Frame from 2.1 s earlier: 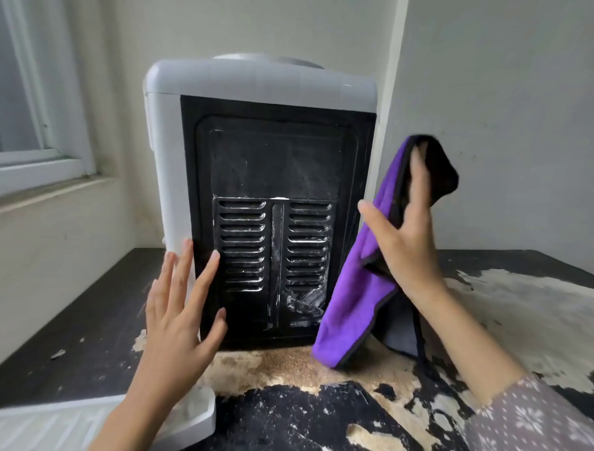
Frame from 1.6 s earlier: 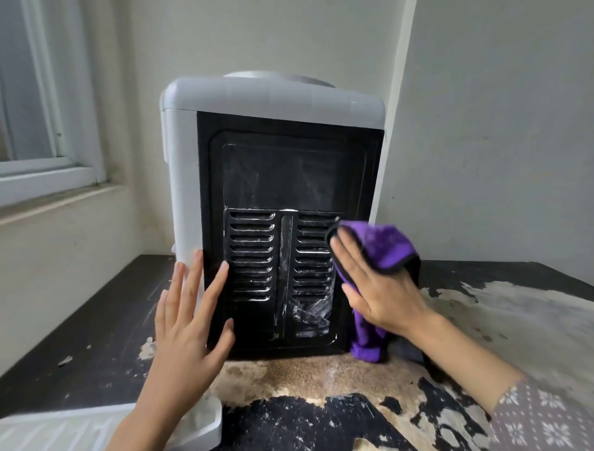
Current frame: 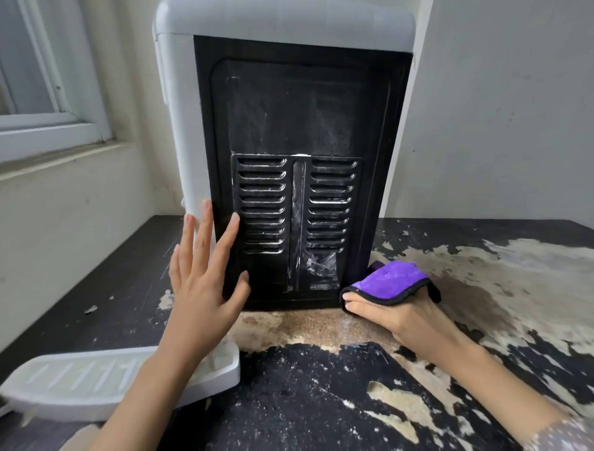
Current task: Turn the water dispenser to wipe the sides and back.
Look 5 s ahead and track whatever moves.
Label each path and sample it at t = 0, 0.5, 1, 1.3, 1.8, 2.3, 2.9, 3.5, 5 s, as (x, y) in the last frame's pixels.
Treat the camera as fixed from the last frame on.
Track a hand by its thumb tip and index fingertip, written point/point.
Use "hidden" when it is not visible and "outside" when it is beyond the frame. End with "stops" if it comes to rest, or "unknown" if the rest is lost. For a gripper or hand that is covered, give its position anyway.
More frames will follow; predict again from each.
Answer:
purple and grey microfiber cloth: (390, 283) (399, 259) (371, 157) (310, 169) (388, 183) (330, 164) (293, 180) (299, 197) (281, 281)
left hand: (245, 275)/(237, 216) (247, 275)/(238, 218) (230, 255)/(190, 197) (210, 250)/(185, 203) (220, 254)/(190, 201) (217, 254)/(190, 202) (213, 252)/(190, 204) (215, 253)/(194, 206) (198, 249)/(190, 215)
right hand: (385, 313)/(349, 297) (355, 267)/(353, 227) (276, 126)/(332, 60) (210, 150)/(214, 87) (329, 146)/(367, 91) (225, 134)/(237, 69) (249, 137)/(226, 81) (270, 124)/(248, 73) (271, 305)/(226, 284)

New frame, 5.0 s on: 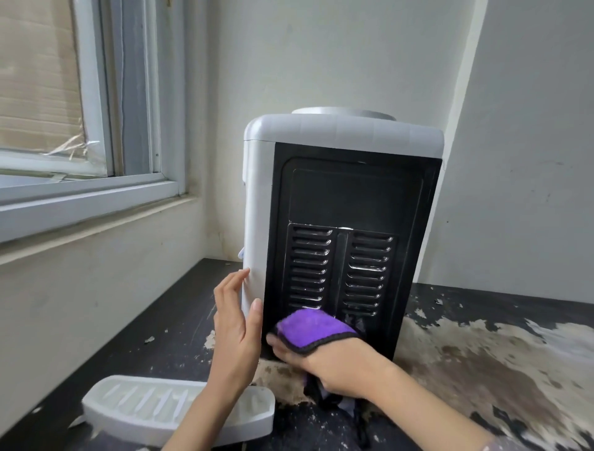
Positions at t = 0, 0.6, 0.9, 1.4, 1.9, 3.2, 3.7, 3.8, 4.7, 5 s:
purple and grey microfiber cloth: (317, 337) (325, 292) (333, 304) (321, 304) (387, 326) (389, 316) (410, 350) (409, 322) (423, 333) (412, 323)
right hand: (307, 360)/(268, 333) (315, 246)/(292, 210) (333, 262)/(309, 225) (311, 252)/(290, 224) (400, 272)/(382, 235) (387, 282)/(408, 233) (426, 354)/(400, 283) (438, 310)/(409, 241) (428, 302)/(385, 260) (403, 274)/(365, 245)

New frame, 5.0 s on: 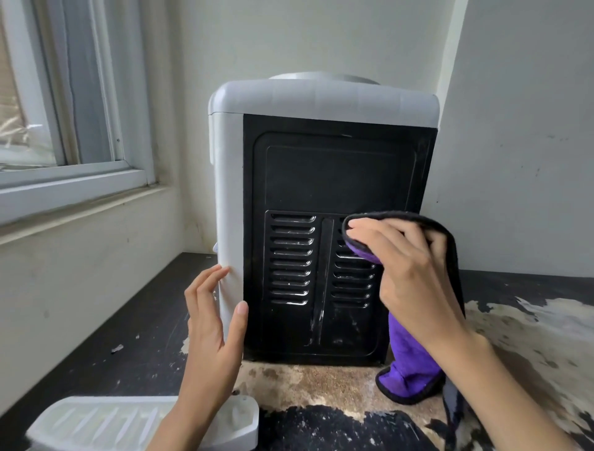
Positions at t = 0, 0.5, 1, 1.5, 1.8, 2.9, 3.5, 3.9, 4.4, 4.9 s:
purple and grey microfiber cloth: (407, 314) (409, 307) (414, 306) (388, 325) (415, 321) (452, 303) (399, 328) (391, 329) (395, 305) (375, 326)
right hand: (395, 260)/(352, 231) (423, 289)/(376, 256) (425, 274)/(365, 253) (396, 288)/(346, 264) (430, 268)/(381, 244) (481, 200)/(477, 192) (404, 266)/(370, 228) (391, 256)/(356, 221) (349, 267)/(328, 218) (402, 258)/(368, 215)

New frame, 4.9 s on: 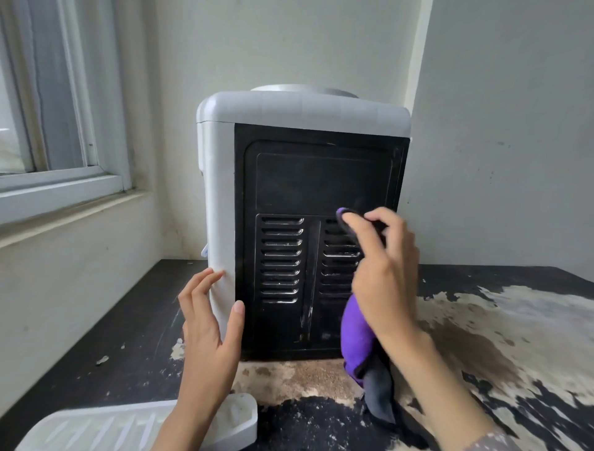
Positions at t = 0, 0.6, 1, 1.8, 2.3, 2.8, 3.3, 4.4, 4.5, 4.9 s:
purple and grey microfiber cloth: (362, 318) (369, 318) (371, 325) (366, 336) (364, 343) (363, 347) (365, 344) (344, 345) (361, 346) (353, 345)
right hand: (384, 255)/(351, 217) (380, 267)/(346, 227) (391, 275)/(360, 236) (386, 289)/(356, 246) (379, 302)/(359, 256) (364, 289)/(351, 249) (354, 294)/(335, 268) (336, 296)/(323, 262) (351, 292)/(335, 265) (341, 290)/(326, 263)

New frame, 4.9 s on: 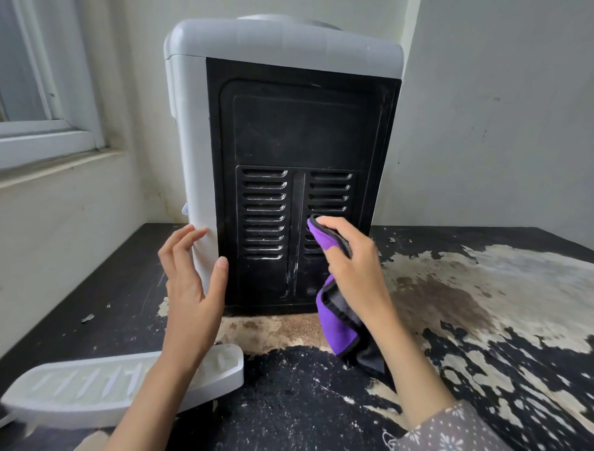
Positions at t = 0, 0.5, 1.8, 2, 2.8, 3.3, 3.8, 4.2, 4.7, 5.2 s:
purple and grey microfiber cloth: (338, 298) (332, 302) (335, 308) (342, 308) (327, 308) (325, 309) (325, 312) (349, 305) (387, 286) (355, 293)
right hand: (327, 245)/(312, 219) (328, 257)/(314, 225) (336, 262)/(319, 234) (349, 263)/(334, 234) (328, 277)/(312, 243) (330, 280)/(312, 247) (324, 285)/(306, 253) (360, 270)/(347, 245) (422, 228)/(423, 215) (369, 242)/(369, 246)

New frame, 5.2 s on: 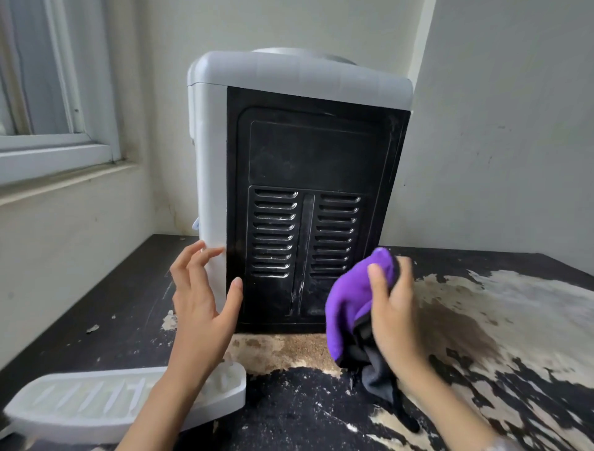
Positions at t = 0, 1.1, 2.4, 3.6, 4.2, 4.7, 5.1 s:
purple and grey microfiber cloth: (360, 316) (326, 293) (268, 300) (323, 351) (331, 337) (330, 347) (330, 346)
right hand: (375, 265)/(375, 269) (326, 240)/(320, 248) (244, 200)/(249, 198) (344, 341)/(308, 342) (333, 300)/(311, 304) (326, 312)/(300, 314) (313, 303)/(296, 306)

